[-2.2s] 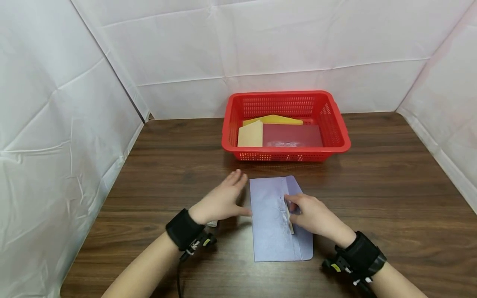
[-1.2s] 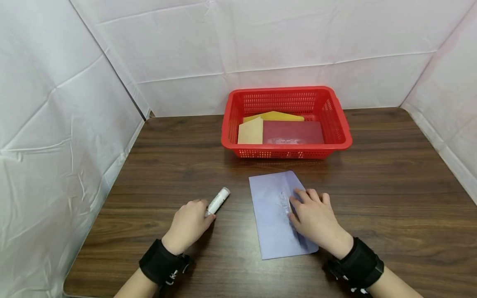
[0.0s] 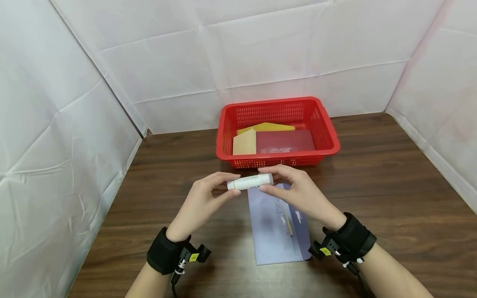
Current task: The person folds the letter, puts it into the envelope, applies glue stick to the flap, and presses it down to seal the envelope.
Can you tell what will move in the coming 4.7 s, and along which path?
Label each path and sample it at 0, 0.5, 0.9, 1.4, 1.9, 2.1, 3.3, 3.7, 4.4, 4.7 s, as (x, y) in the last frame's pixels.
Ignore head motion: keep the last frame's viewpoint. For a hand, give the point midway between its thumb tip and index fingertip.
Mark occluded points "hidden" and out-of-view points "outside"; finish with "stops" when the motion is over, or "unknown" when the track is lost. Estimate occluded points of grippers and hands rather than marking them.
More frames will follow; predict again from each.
white glue stick: (249, 182) (249, 183) (250, 186) (243, 191) (211, 182) (198, 178) (192, 173) (192, 170) (234, 178) (249, 179)
translucent glue stick cap: (268, 179) (271, 183) (275, 188) (271, 193) (311, 173) (325, 166) hidden (325, 195) stops
left hand: (241, 185) (244, 187) (246, 191) (251, 196) unknown
right hand: (263, 180) (267, 185) (269, 191) (267, 196) unknown

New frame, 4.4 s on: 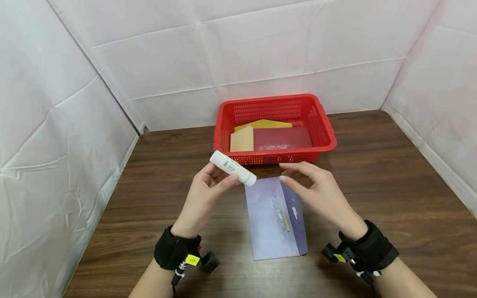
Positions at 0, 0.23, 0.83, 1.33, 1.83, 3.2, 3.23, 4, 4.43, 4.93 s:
white glue stick: (233, 168) (246, 169) (250, 174) (256, 179) (254, 175) (252, 177) (250, 175) (253, 174) (259, 180) (263, 176)
left hand: (238, 167) (250, 168) (253, 173) (261, 180) (258, 176) (256, 175) (254, 175) (256, 175) (264, 182) (266, 177)
right hand: (282, 174) (267, 182) (267, 187) (274, 179) (272, 177) (273, 181) (272, 183) (272, 181) (277, 181) (279, 188)

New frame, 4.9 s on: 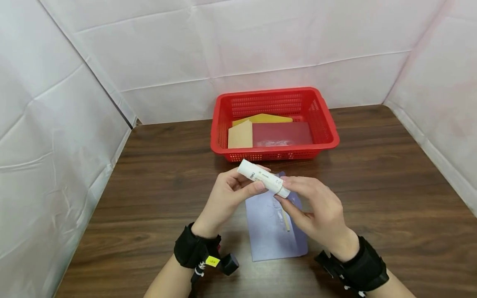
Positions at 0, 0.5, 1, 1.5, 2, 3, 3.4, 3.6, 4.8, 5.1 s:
left hand: (267, 178) (271, 186) (260, 172) (267, 179) (263, 173) (266, 174) (267, 178) (268, 177) (266, 178) (272, 183)
right hand: (282, 191) (284, 183) (276, 187) (281, 181) (276, 184) (278, 187) (282, 182) (281, 181) (283, 188) (278, 189)

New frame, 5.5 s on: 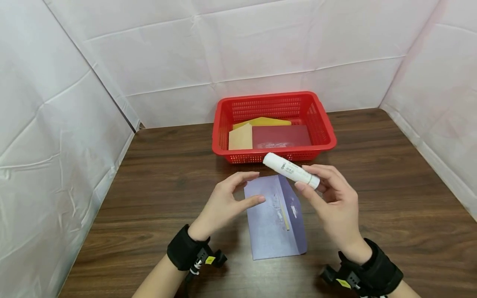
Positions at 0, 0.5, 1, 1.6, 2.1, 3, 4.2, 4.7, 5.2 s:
white glue stick: (291, 171) (290, 170) (295, 172) (277, 186) (278, 194) (279, 211) (280, 227) (277, 217) (277, 208)
left hand: (264, 186) (261, 210) stops
right hand: (299, 178) (299, 175) (297, 169) (274, 181) (275, 190) (275, 208) (277, 224) (275, 211) (275, 202)

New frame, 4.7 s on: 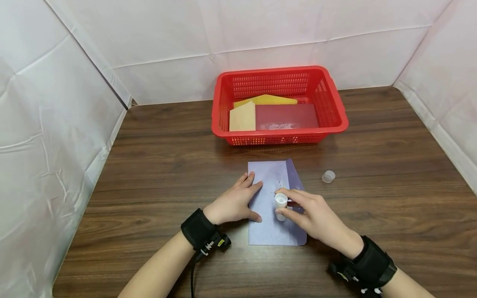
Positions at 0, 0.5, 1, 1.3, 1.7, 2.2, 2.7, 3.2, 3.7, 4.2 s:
white glue stick: (281, 206) (281, 197) (279, 190) (280, 187) (282, 191) (283, 206) (283, 222) (281, 196) (283, 191) (282, 218)
right hand: (280, 201) (280, 191) (277, 184) (278, 182) (279, 186) (280, 206) (279, 220) (279, 194) (281, 188) (278, 216)

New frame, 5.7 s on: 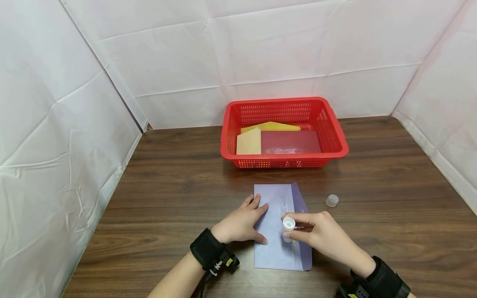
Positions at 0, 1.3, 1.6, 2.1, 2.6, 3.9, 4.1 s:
white glue stick: (288, 228) (304, 225) (306, 220) (307, 206) (297, 194) (283, 191) (280, 192)
left hand: (268, 219) (269, 219) (269, 217) (271, 199) (277, 195) (272, 191) (271, 190)
right hand: (284, 224) (304, 212) (306, 208) (308, 196) (304, 185) (296, 189) (293, 192)

